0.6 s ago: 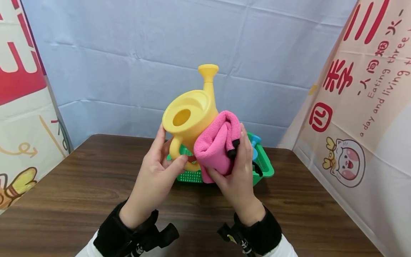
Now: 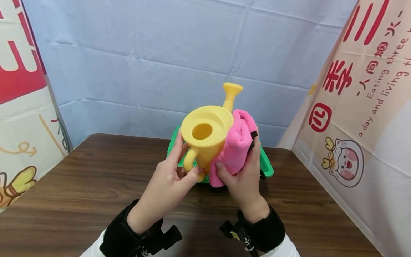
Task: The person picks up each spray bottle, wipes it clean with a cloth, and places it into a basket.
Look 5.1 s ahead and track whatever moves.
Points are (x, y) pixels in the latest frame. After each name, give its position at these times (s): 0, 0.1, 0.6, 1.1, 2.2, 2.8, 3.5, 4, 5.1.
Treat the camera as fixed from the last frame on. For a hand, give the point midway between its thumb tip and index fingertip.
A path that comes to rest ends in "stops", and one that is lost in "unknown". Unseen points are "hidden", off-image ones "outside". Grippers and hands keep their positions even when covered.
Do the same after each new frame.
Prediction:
yellow watering can: (207, 137) (210, 140) (214, 143) (204, 135) (199, 128) (204, 135) (209, 139) (221, 152) (222, 150)
pink cloth with black trim: (236, 144) (241, 144) (248, 142) (229, 146) (229, 145) (233, 148) (236, 146) (260, 146) (259, 148)
left hand: (196, 148) (199, 151) (202, 152) (199, 151) (189, 144) (197, 151) (204, 155) (208, 161) (210, 160)
right hand: (239, 144) (241, 143) (243, 144) (231, 143) (231, 146) (234, 147) (237, 147) (251, 150) (253, 146)

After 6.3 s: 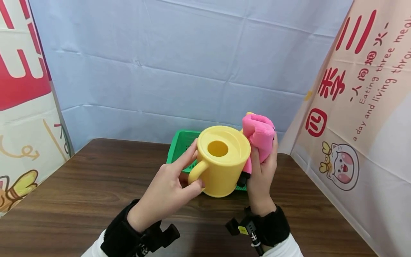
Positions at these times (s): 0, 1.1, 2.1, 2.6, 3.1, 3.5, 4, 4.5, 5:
yellow watering can: (222, 160) (221, 165) (224, 167) (217, 159) (225, 168) (209, 158) (205, 148) (218, 161) (210, 153)
pink cloth with black trim: (259, 137) (256, 139) (259, 140) (254, 141) (263, 141) (247, 145) (245, 144) (268, 143) (254, 147)
left hand: (205, 160) (201, 157) (203, 159) (198, 154) (204, 159) (192, 145) (185, 139) (195, 146) (186, 140)
right hand: (264, 136) (264, 138) (267, 141) (259, 139) (270, 140) (250, 140) (250, 141) (273, 140) (263, 144)

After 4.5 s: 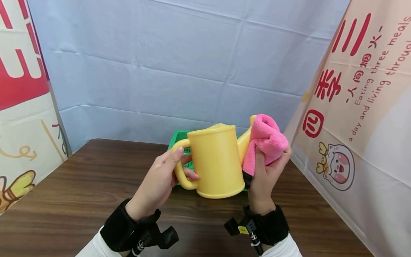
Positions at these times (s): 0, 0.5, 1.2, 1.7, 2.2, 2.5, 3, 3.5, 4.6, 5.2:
yellow watering can: (216, 161) (208, 153) (201, 149) (214, 158) (208, 156) (209, 162) (211, 163) (214, 161) (219, 151) (211, 152)
pink cloth with black trim: (265, 143) (251, 147) (245, 152) (251, 143) (246, 140) (247, 140) (245, 142) (282, 138) hidden (278, 146)
left hand: (193, 146) (184, 140) (175, 136) (200, 157) (209, 169) (219, 176) (226, 184) (210, 172) (199, 154) (193, 172)
right hand: (270, 140) (260, 144) (249, 147) (257, 140) (249, 137) (253, 136) (251, 138) (290, 132) unknown

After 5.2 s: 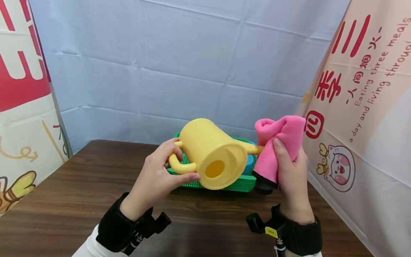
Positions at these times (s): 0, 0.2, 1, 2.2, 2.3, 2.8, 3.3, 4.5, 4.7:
yellow watering can: (211, 153) (214, 155) (211, 160) (210, 161) (211, 160) (198, 166) (211, 162) (201, 175) (202, 177)
pink cloth with black trim: (277, 146) (264, 153) (244, 180) (233, 157) (237, 155) (213, 156) (231, 155) (218, 153) (219, 154)
left hand: (193, 172) (198, 178) (214, 186) (209, 183) (209, 183) (212, 180) (212, 185) (214, 189) (215, 189)
right hand: (280, 137) (265, 144) (238, 163) (237, 145) (238, 147) (222, 152) (233, 144) (228, 147) (226, 149)

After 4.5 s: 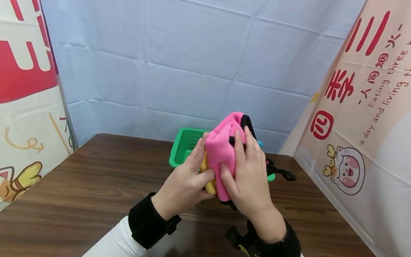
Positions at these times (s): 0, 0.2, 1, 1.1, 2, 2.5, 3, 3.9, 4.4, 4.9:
yellow watering can: (207, 171) (208, 174) (210, 175) (210, 175) (222, 179) (209, 155) (198, 138) (212, 142) (206, 142) (210, 144)
pink cloth with black trim: (225, 150) (226, 151) (228, 150) (230, 152) (241, 155) (263, 145) (233, 153) (247, 148) (236, 149) (242, 147)
left hand: (219, 187) (220, 186) (221, 192) (222, 194) (226, 206) (201, 166) (176, 138) (205, 162) (201, 161) (207, 164)
right hand: (236, 144) (233, 146) (234, 147) (235, 147) (234, 148) (269, 141) (245, 145) (257, 140) (241, 140) (252, 139)

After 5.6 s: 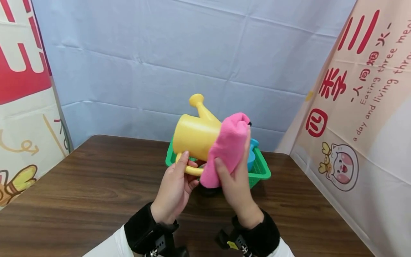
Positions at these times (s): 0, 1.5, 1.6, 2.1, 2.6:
yellow watering can: (198, 137) (193, 128) (190, 127) (191, 130) (193, 144)
pink cloth with black trim: (229, 147) (220, 157) (215, 162) (198, 202) (199, 205)
left hand: (196, 159) (188, 148) (187, 144) (194, 145) (196, 151)
right hand: (235, 142) (218, 151) (214, 157) (194, 196) (201, 197)

